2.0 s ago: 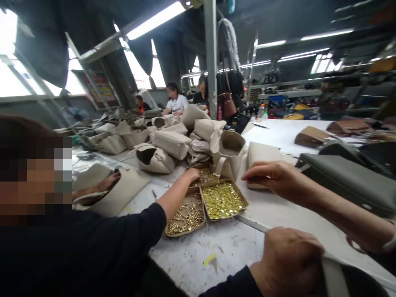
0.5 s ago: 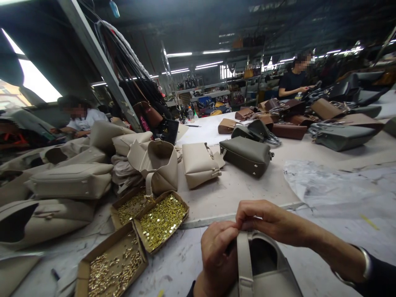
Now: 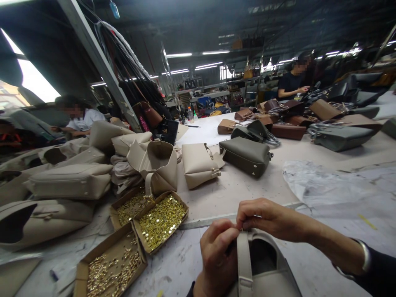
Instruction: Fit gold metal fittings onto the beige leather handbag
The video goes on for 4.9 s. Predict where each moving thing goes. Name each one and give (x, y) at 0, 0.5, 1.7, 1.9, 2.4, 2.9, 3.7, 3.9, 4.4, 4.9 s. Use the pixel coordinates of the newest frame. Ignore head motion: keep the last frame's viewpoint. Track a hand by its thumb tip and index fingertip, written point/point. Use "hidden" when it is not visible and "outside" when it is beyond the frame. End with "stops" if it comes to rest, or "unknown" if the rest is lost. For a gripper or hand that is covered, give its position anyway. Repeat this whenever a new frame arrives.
beige leather handbag with buckle strap: (263, 271) (264, 270) (262, 269) (261, 267) (262, 273) (259, 274) (251, 282) (250, 281) (250, 280) (255, 264)
left hand: (237, 235)/(242, 235) (237, 236)/(242, 237) (235, 234)/(239, 236) (234, 234)/(237, 238) (235, 234)/(238, 236) (233, 231)/(234, 228) (229, 225)/(230, 218) (231, 227)/(230, 218) (226, 223)/(223, 215) (209, 209)/(212, 206)
right hand: (240, 225)/(239, 233) (233, 230)/(245, 234) (234, 229)/(238, 232) (239, 225)/(240, 231) (234, 228)/(245, 231) (235, 216)/(253, 223) (234, 212)/(228, 215) (231, 211)/(233, 216) (234, 211)/(239, 215) (240, 191)/(240, 188)

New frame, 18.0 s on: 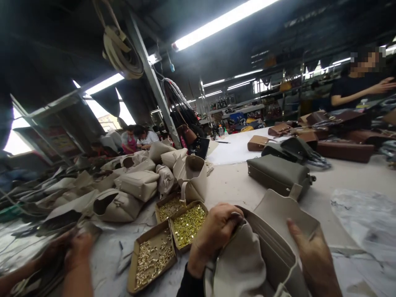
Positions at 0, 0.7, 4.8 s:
left hand: (240, 218)/(246, 223) (248, 241)/(250, 238) unknown
right hand: (291, 217)/(302, 214) (234, 220)/(224, 224) (167, 223)/(168, 219)

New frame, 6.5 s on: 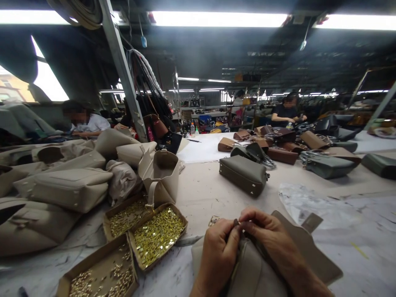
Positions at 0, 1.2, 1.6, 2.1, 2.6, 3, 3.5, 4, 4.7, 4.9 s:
beige leather handbag with flap: (260, 266) (260, 263) (256, 273) (259, 273) (251, 276) (252, 283) (254, 285) (255, 277) (254, 275) (248, 272)
small gold metal fitting: (238, 222) (240, 223) (249, 221) (243, 229) (239, 226) hidden hidden hidden hidden hidden
left hand: (239, 227)/(244, 239) (238, 232)/(245, 242) (226, 226)/(236, 222) (219, 229)/(220, 223) (217, 229)/(221, 232) (216, 228)/(220, 229) (213, 238)/(222, 231) (222, 226)/(226, 219) (221, 215)/(218, 220) (220, 216)/(218, 222)
right hand: (240, 223)/(241, 223) (240, 226)/(240, 223) (249, 222)/(248, 222) (246, 229)/(244, 232) (243, 227)/(240, 231) (231, 236)/(230, 248) (231, 234)/(230, 240) (237, 229)/(235, 234) (230, 233)/(226, 243) (226, 233)/(222, 245)

